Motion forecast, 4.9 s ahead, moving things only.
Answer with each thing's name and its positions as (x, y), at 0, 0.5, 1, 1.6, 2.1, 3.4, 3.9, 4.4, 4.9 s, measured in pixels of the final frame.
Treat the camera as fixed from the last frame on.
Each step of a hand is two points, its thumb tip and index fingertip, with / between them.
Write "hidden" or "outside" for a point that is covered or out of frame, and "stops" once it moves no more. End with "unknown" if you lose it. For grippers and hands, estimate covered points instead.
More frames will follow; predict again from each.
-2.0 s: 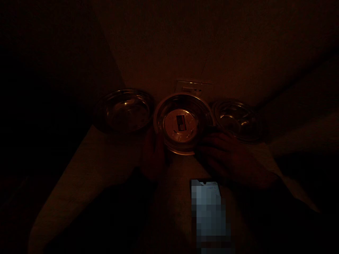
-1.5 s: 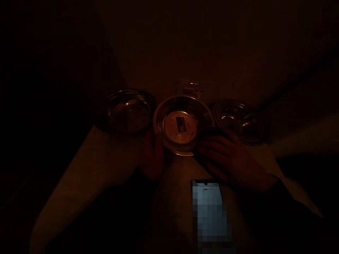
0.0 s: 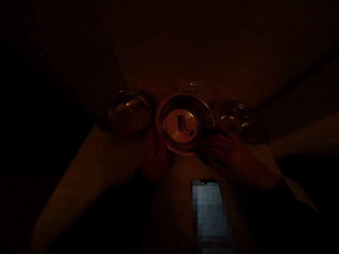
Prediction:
dark cleaning cloth: (207, 138) (202, 140) (199, 141) (198, 142) (200, 139) (199, 139) (202, 141) (197, 140) (196, 140)
right hand: (206, 155)/(197, 151) (200, 158)/(191, 153) (194, 158)/(187, 153) (193, 157)/(186, 153) (197, 160)/(188, 155) (194, 157)/(187, 153) (199, 158)/(192, 155) (195, 159)/(188, 155) (193, 157)/(184, 153)

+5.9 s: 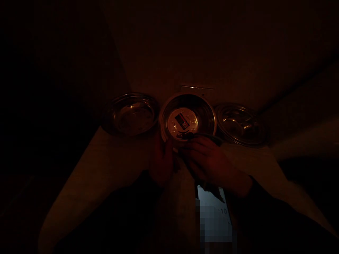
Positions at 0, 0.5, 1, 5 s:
steel bowl with label: (186, 123) (186, 125) (186, 124) (184, 138)
dark cleaning cloth: (194, 142) (201, 142) (198, 142) (216, 125)
right hand: (188, 158)/(180, 153) (197, 158)/(191, 155) (196, 158)/(189, 153) (227, 114)/(233, 94)

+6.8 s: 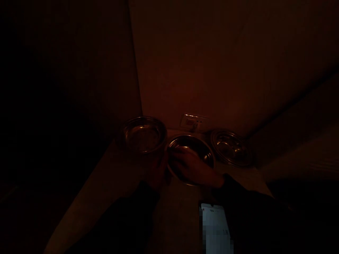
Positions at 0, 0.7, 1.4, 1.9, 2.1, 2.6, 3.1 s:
dark cleaning cloth: (177, 162) (179, 162) (181, 151) (180, 153) (181, 154) (177, 160) (191, 167)
right hand: (173, 160)/(165, 156) (179, 162)/(174, 161) (179, 147)/(176, 140) (180, 151)/(173, 144) (183, 151)/(178, 148) (177, 163)/(170, 164) (191, 166)/(187, 163)

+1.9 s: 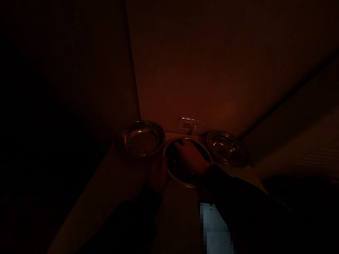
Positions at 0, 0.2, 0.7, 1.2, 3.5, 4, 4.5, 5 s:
dark cleaning cloth: (179, 155) (179, 156) (175, 162) (189, 168) (197, 172) (199, 165) (180, 156) (185, 144)
right hand: (178, 153)/(171, 147) (181, 153)/(176, 150) (175, 165)/(169, 166) (189, 167)/(185, 165) (194, 174)/(192, 175) (198, 161)/(194, 162) (179, 157)/(174, 157) (184, 143)/(178, 142)

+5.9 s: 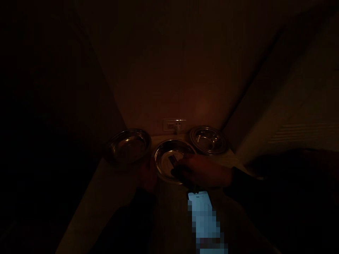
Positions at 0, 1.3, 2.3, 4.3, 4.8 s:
steel bowl with label: (175, 161) (182, 158) (182, 158) (173, 162) (173, 160)
dark cleaning cloth: (183, 174) (181, 128) (186, 132) (163, 166) (159, 167)
left hand: (153, 155)/(158, 154) (170, 119)/(174, 122) (180, 128)/(181, 125) unknown
right hand: (182, 171)/(177, 170) (187, 127)/(184, 113) (188, 125)/(184, 118) (160, 159)/(155, 162) (155, 172)/(151, 165)

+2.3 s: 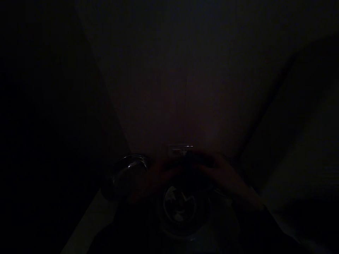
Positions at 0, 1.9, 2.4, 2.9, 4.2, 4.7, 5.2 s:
steel bowl with label: (183, 210) (172, 213) (173, 208) (173, 209) (174, 206) stops
dark cleaning cloth: (189, 171) (161, 213) (156, 214) (159, 210) (159, 210) (160, 206) (162, 207)
right hand: (191, 164)/(187, 152) (158, 202)/(153, 204) (150, 225)/(148, 209) (149, 220)/(148, 209) (152, 223)/(150, 211) (149, 217)/(149, 207) (149, 226)/(149, 209)

